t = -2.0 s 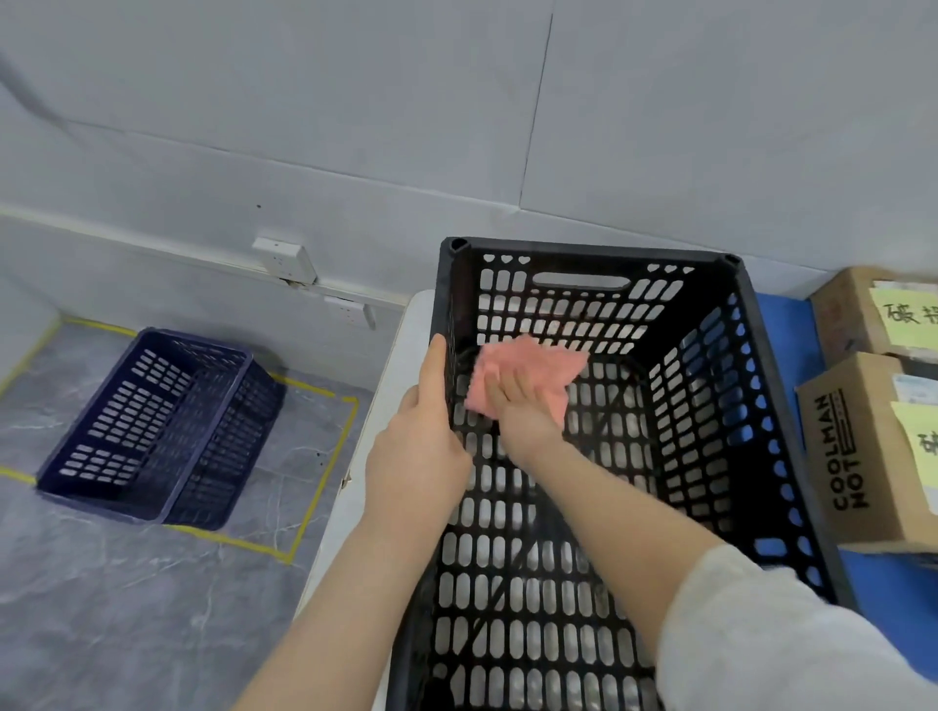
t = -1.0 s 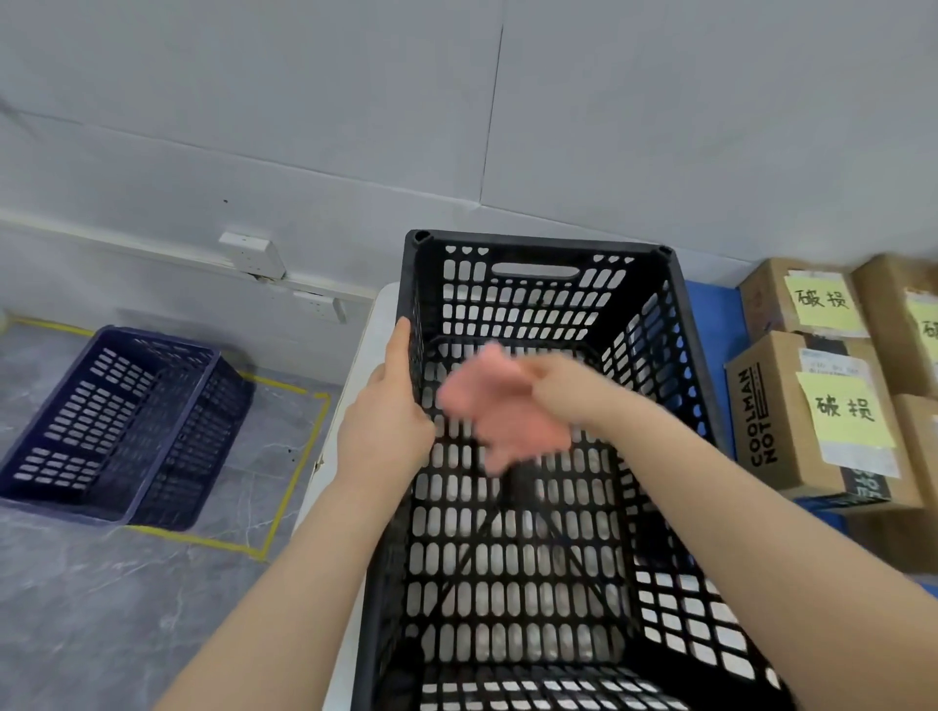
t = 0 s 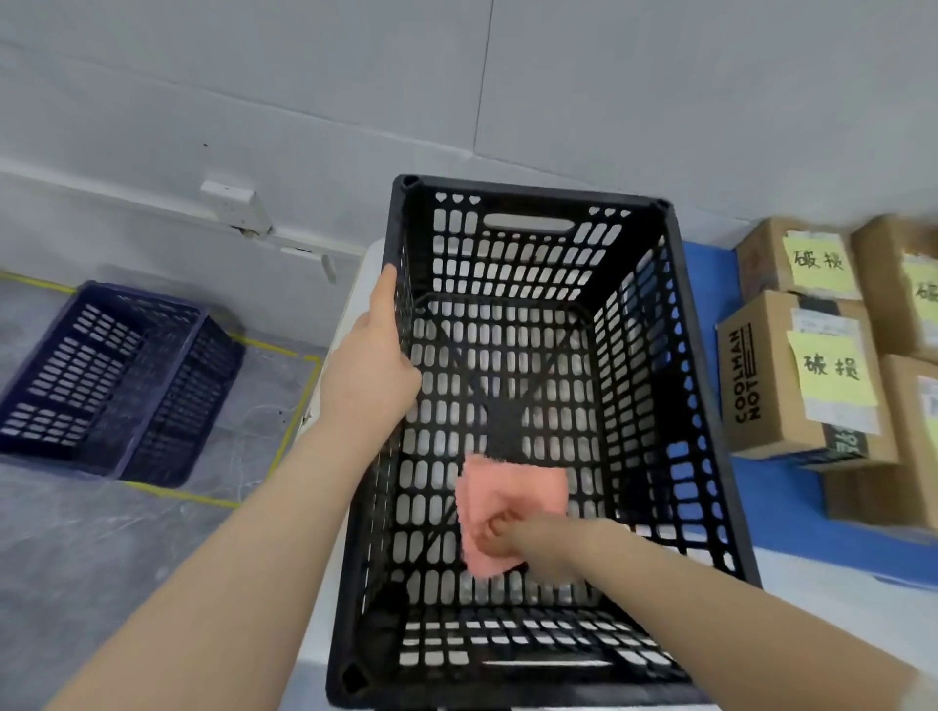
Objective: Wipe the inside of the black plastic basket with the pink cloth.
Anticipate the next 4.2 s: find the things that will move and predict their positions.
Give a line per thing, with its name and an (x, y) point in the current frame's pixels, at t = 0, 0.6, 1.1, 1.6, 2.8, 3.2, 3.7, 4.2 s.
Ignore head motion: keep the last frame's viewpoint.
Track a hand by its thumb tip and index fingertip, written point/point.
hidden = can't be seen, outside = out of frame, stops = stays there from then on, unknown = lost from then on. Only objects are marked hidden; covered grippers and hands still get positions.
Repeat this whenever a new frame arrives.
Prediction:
pink cloth: (509, 506) (559, 284) (562, 366) (593, 575) (597, 567) (554, 508) (452, 311) (452, 364)
right hand: (544, 550)/(477, 535) (562, 281)/(539, 266) (546, 392)/(542, 350) (563, 550)/(573, 560) (565, 567)/(556, 523) (558, 466)/(527, 477) (426, 356)/(424, 312) (448, 410)/(431, 408)

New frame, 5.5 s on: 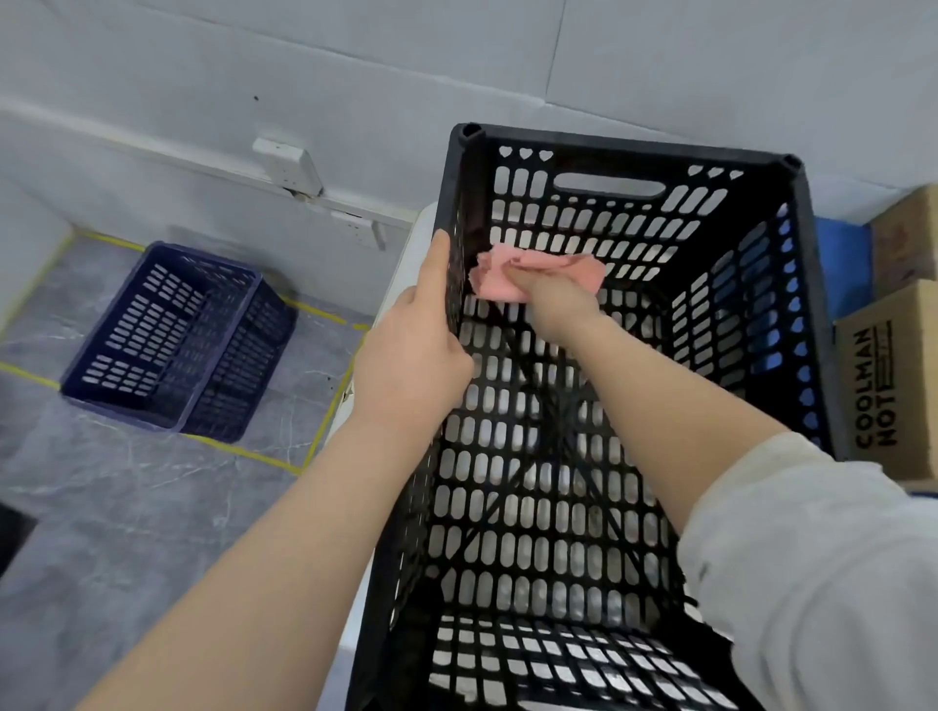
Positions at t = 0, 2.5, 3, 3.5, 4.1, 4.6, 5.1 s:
pink cloth: (535, 273) (609, 287) (614, 372) (621, 480) (647, 267) (646, 575) (664, 595)
left hand: (433, 334)/(438, 220) (436, 330)/(442, 219) (436, 330)/(439, 215) (438, 332)/(441, 216) (436, 328)/(441, 214) (441, 326)/(443, 211) (473, 301)/(443, 217)
right hand: (547, 310)/(507, 264) (588, 301)/(587, 291) unknown

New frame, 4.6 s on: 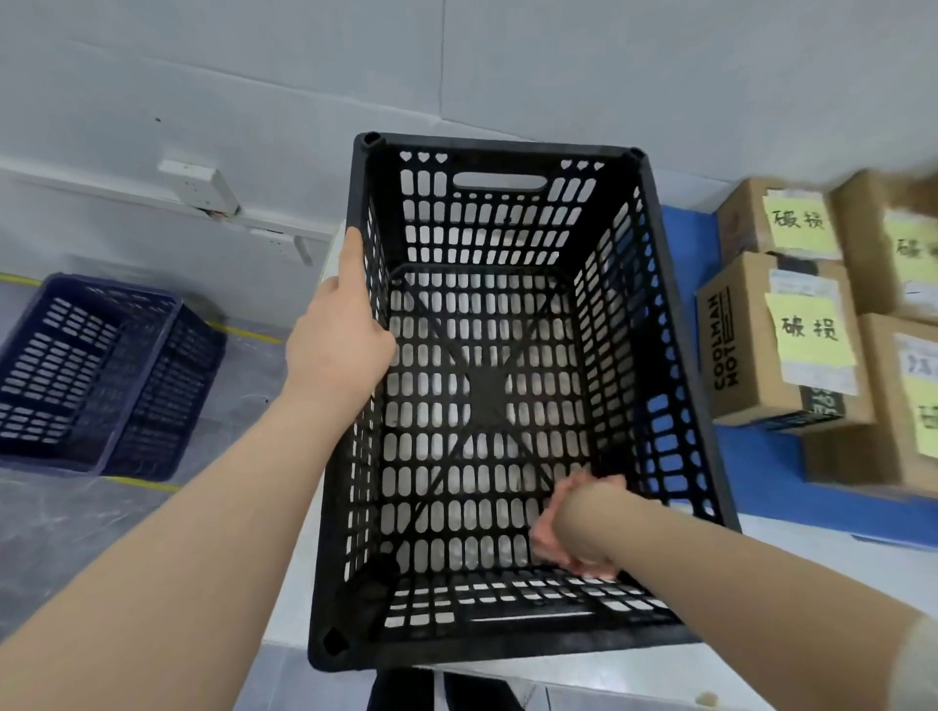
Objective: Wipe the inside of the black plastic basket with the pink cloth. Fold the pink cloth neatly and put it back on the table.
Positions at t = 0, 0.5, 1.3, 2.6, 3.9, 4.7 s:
black plastic basket: (506, 388) (504, 385) (483, 357) (460, 364) stops
pink cloth: (569, 528) (581, 546) (611, 495) (774, 678) outside (798, 662)
left hand: (356, 322)/(346, 219) (382, 296)/(348, 224) (368, 346)/(308, 284) (670, 642)/(625, 583) (735, 679)/(748, 651) (665, 626)/(643, 623)
right hand: (554, 534)/(574, 525) (576, 507)/(561, 496) (619, 435)/(599, 381) (763, 665)/(750, 627) (763, 651)/(751, 635) (855, 627)/(856, 615)

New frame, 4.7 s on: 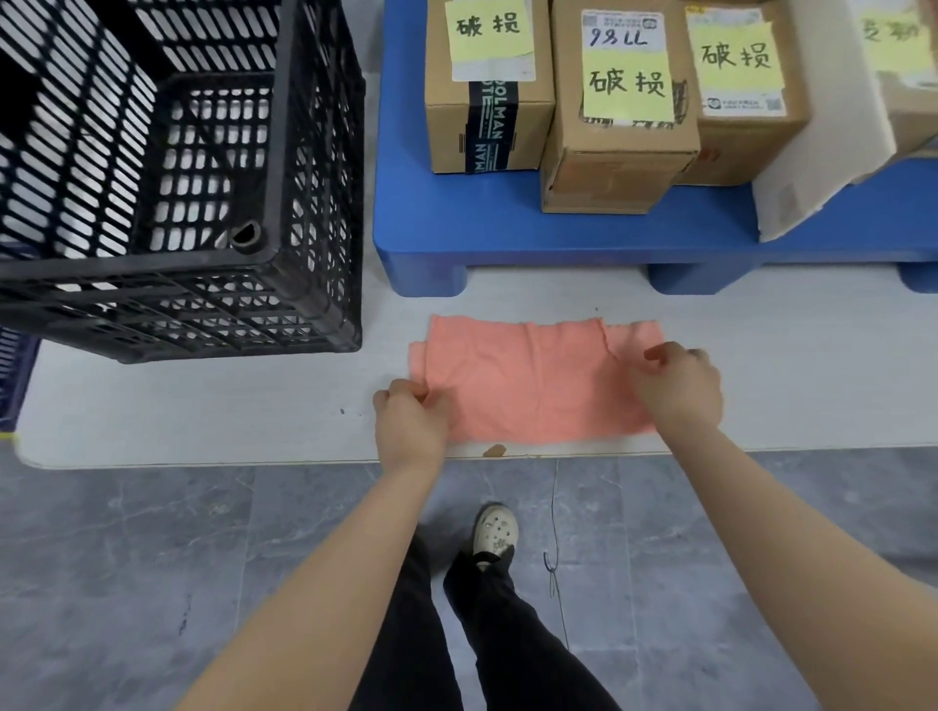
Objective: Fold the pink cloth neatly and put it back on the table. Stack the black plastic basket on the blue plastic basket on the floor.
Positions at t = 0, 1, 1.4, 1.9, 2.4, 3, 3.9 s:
pink cloth: (535, 378) (538, 394) (533, 392) (482, 386) (469, 393) (477, 389) (481, 363)
left hand: (443, 392)/(429, 396) (419, 425)/(421, 393) (444, 415)/(438, 355) (442, 380)/(443, 383) (409, 396)/(411, 354) (422, 425)/(436, 373) (6, 26)/outside
right hand: (637, 362)/(650, 357) (641, 412)/(670, 385) (652, 387)/(657, 397) (447, 435)/(438, 391) (505, 392)/(518, 358) (523, 390)/(505, 358) outside

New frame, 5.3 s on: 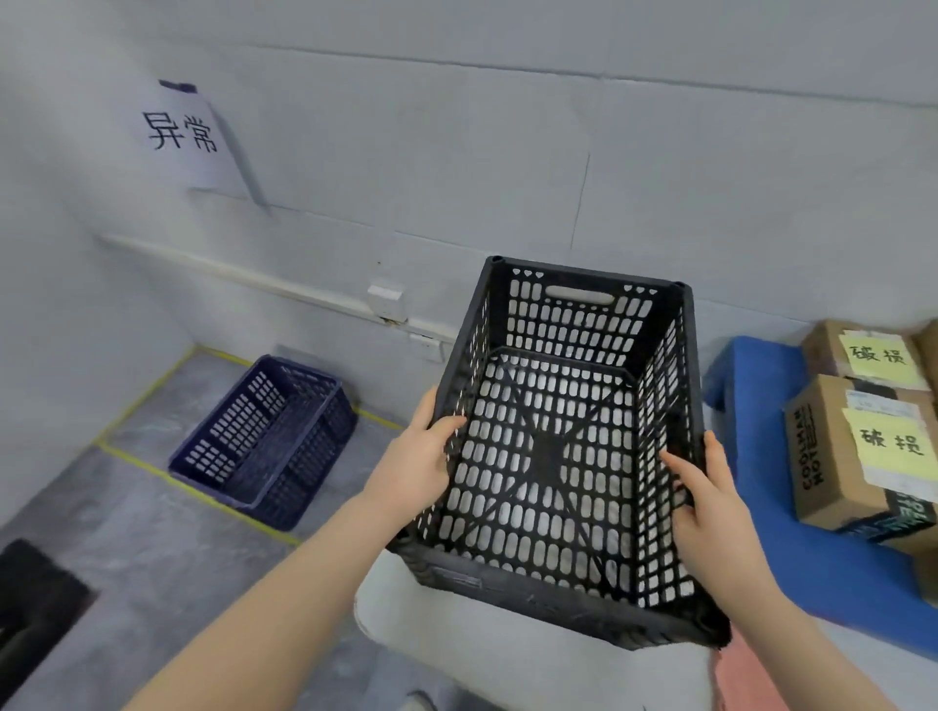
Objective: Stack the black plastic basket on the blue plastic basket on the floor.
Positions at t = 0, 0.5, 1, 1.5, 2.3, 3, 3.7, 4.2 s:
black plastic basket: (554, 447) (379, 399) (231, 372) (205, 348) (195, 363) (233, 398) (241, 405) (239, 404)
left hand: (436, 454)/(463, 421) (226, 430)/(256, 395) (58, 393)/(97, 367) (58, 366)/(86, 351) (92, 365)/(102, 357) (153, 398)/(164, 393) (159, 407)/(169, 402) (172, 402)/(172, 388)
right hand: (688, 505)/(663, 451) (474, 442)/(453, 395) (286, 403)/(266, 365) (249, 360)/(228, 334) (204, 388)/(186, 369) (247, 423)/(229, 403) (243, 435)/(238, 418) (239, 425)/(243, 406)

